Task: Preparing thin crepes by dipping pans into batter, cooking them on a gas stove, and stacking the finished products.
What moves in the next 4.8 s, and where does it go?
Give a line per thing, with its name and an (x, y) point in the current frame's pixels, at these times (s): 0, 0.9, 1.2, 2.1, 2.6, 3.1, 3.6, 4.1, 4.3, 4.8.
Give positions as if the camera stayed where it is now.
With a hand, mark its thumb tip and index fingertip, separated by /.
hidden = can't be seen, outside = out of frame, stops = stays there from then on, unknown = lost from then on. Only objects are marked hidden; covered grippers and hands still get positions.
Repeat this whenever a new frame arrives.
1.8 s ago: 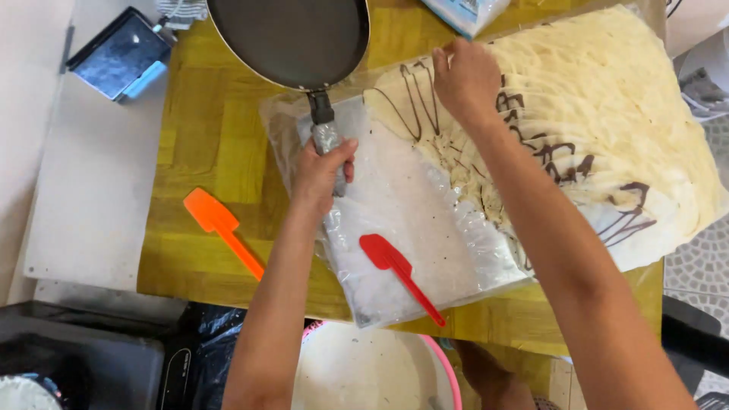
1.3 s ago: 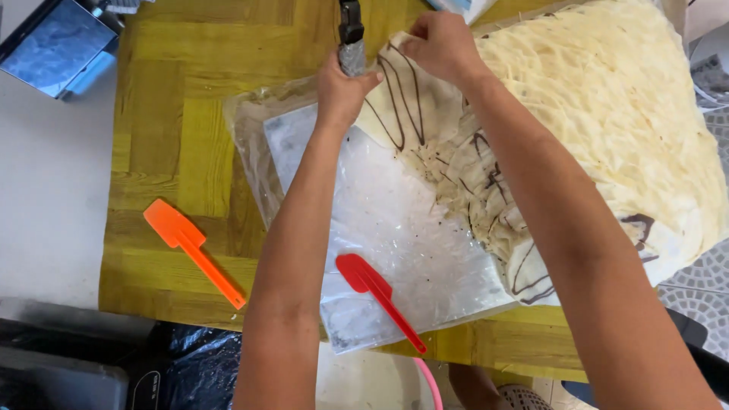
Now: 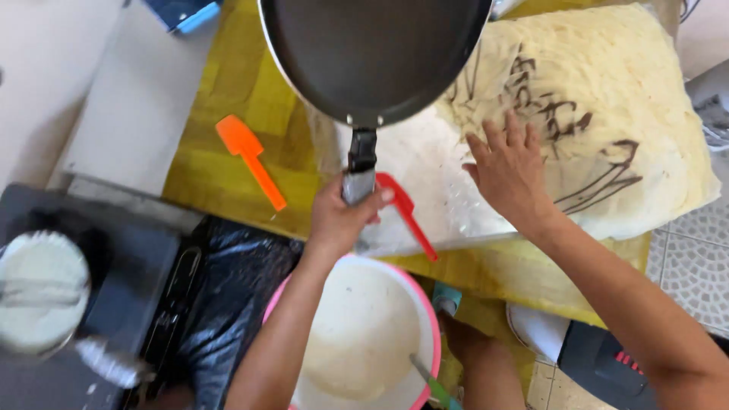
black crepe pan with wrapped handle: (370, 48) outside (348, 385) outside outside (315, 388) (309, 373) (291, 352) (278, 361) (298, 322)
ladle with green handle: (431, 382) (431, 382) (431, 382) (431, 382) (431, 382) (435, 333) (427, 392) outside outside outside
chocolate squeeze bottle with green cap: hidden (243, 352) (436, 383) (250, 369) (188, 370) stops
left hand: (389, 197)/(375, 193) outside outside outside outside outside outside outside outside (337, 406)/(355, 409)
right hand: (466, 170)/(470, 139) (224, 383)/(215, 343) outside/(402, 359) outside/(224, 371) (390, 344)/(394, 324) (467, 308)/(467, 308) (514, 367)/(495, 345) (451, 392)/(417, 386) (438, 385)/(403, 381) outside

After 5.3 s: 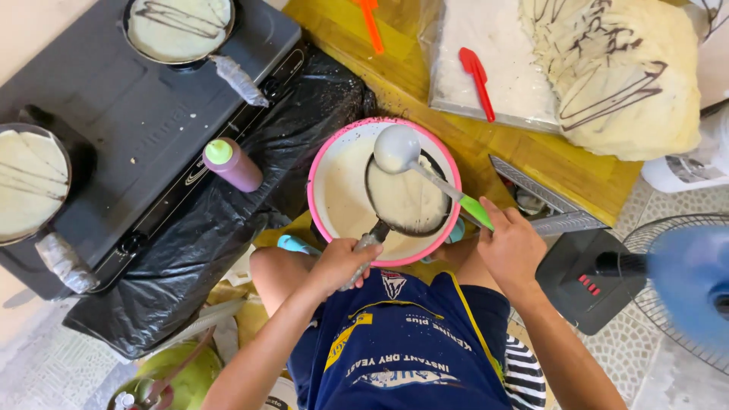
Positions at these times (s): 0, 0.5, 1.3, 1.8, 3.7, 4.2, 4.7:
black crepe pan with wrapped handle: (409, 191) (422, 185) (376, 190) (360, 182) hidden (23, 198) (23, 198)
black crepe pan with wrapped handle: (25, 184) (25, 184) (25, 184) (25, 184) (589, 15) outside (175, 198)
ladle with green handle: (439, 183) (454, 176) (418, 235) (393, 247) (444, 266) stops
chocolate squeeze bottle with green cap: (232, 165) (232, 165) (232, 165) (232, 165) (232, 165) (232, 165) (300, 249)
left hand: (377, 247)/(369, 260) (380, 264)/(380, 274) (318, 246)/(312, 241) (336, 250)/(325, 257) unknown
right hand: (487, 224)/(483, 198) (510, 223)/(501, 197) (455, 254)/(446, 249) (397, 256)/(394, 231) (599, 87)/(620, 60) (600, 71)/(618, 46) (275, 227)/(285, 237)

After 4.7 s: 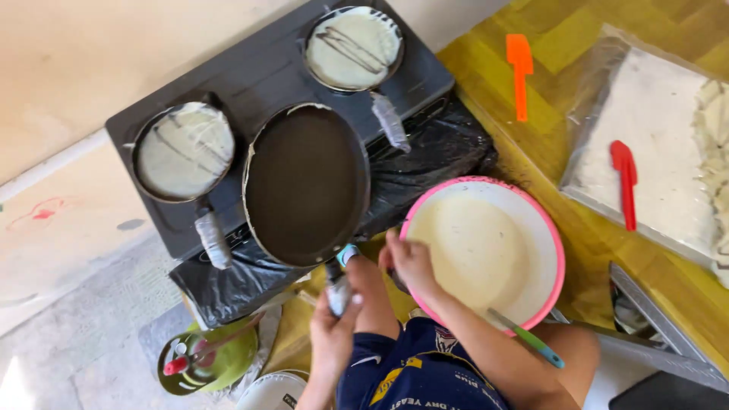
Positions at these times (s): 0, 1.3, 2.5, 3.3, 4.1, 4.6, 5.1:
black crepe pan with wrapped handle: (306, 186) (488, 255) (461, 214) (488, 238) (488, 196) (537, 266) (513, 246)
ladle with green handle: (524, 336) (524, 336) (520, 311) (552, 286) (556, 278) (565, 273) (604, 298)
chocolate squeeze bottle with green cap: (399, 273) (587, 327) (384, 180) stops
left hand: (364, 307)/(354, 285) (439, 326)/(434, 335) (420, 306)/(404, 306) (434, 277)/(424, 285) (458, 272)/(459, 280) (474, 300)/(461, 305) (452, 294)/(441, 295)
right hand: (386, 245)/(388, 256) (549, 319)/(581, 294) (554, 331)/(553, 329) (609, 341)/(602, 316) (608, 337)/(602, 308) (593, 336)/(605, 309) (630, 365)/(639, 345)

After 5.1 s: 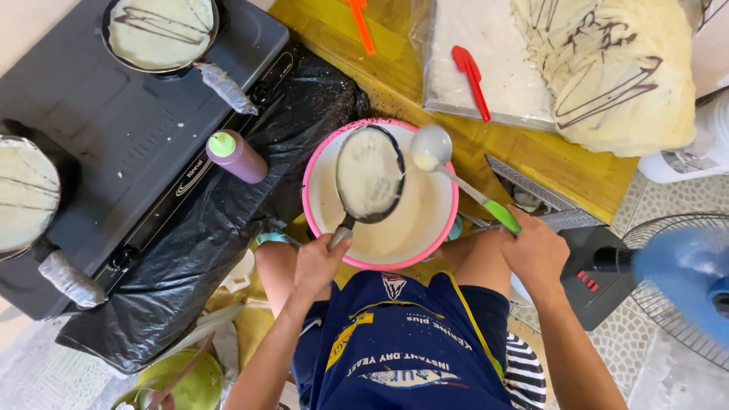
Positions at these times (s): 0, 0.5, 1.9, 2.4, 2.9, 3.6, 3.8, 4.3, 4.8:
black crepe pan with wrapped handle: (370, 174) (370, 193) (189, 47) (141, 30) (169, 28) stops
black crepe pan with wrapped handle: (161, 30) (161, 30) outside outside (572, 8) outside outside (360, 28) outside
ladle with green handle: (465, 186) (420, 236) (436, 255) stops
thin crepe with chocolate zigzag: (161, 30) (161, 30) outside outside outside outside outside outside (531, 40)
left hand: (347, 242)/(340, 248) (319, 250)/(311, 239) (237, 139)/(253, 144) (175, 99)/(197, 96) (271, 191)/(324, 187) (366, 229)/(381, 232) (401, 216)/(402, 210) (422, 143)/(418, 137) (501, 30)/(493, 12)
right hand: (503, 230)/(506, 212) (453, 246)/(449, 253) (320, 53)/(296, 50) (560, 107)/(542, 98) (584, 83)/(603, 54) (599, 11)/outside (549, 40)/(558, 16) (453, 106)/(440, 136) (541, 28)/(552, 26)

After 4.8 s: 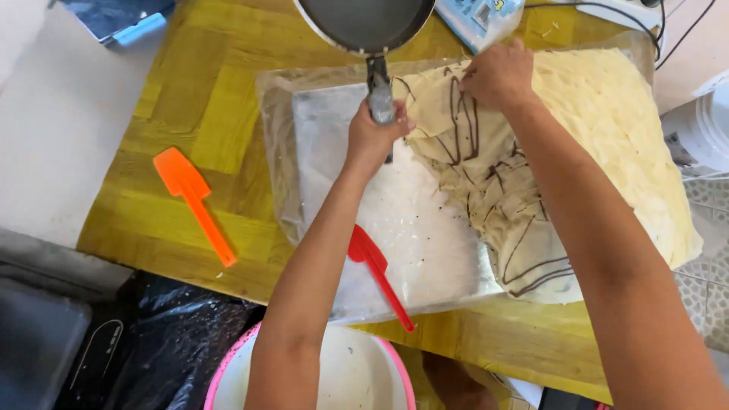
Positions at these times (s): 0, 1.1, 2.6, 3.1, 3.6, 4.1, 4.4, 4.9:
black crepe pan with wrapped handle: (364, 16) (302, 114) outside outside outside outside outside (355, 401)
red spatula: (378, 272) (378, 272) (378, 272) (378, 272) (400, 217) outside outside (479, 308)
thin crepe with chocolate zigzag: (453, 116) (475, 98) stops
left hand: (409, 127)/(392, 103) (326, 284)/(333, 288) outside outside outside outside outside outside
right hand: (463, 82)/(475, 75) (450, 239)/(449, 221) outside outside (428, 233)/(433, 205) outside outside (491, 322)/(490, 295)

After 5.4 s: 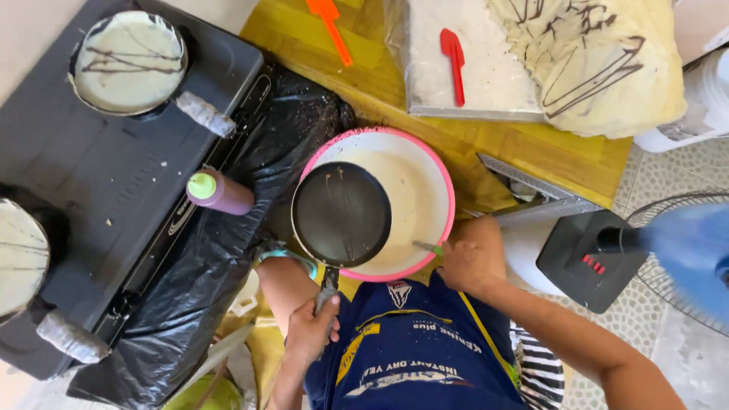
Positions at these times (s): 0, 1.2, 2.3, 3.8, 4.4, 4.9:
black crepe pan with wrapped handle: (341, 214) (331, 184) (410, 218) (397, 201) (361, 225) (335, 199)
ladle with green handle: (431, 247) (410, 185) (442, 203) (476, 197) (411, 257) (432, 276)
left hand: (334, 298)/(336, 313) (319, 248)/(325, 267) (380, 265)/(371, 281) (353, 283)/(350, 294) (301, 284)/(300, 284) (335, 283)/(332, 288)
right hand: (440, 251)/(452, 240) (483, 223)/(471, 198) (498, 247)/(496, 219) (526, 251)/(529, 227) (440, 272)/(444, 259) (348, 278)/(347, 259)

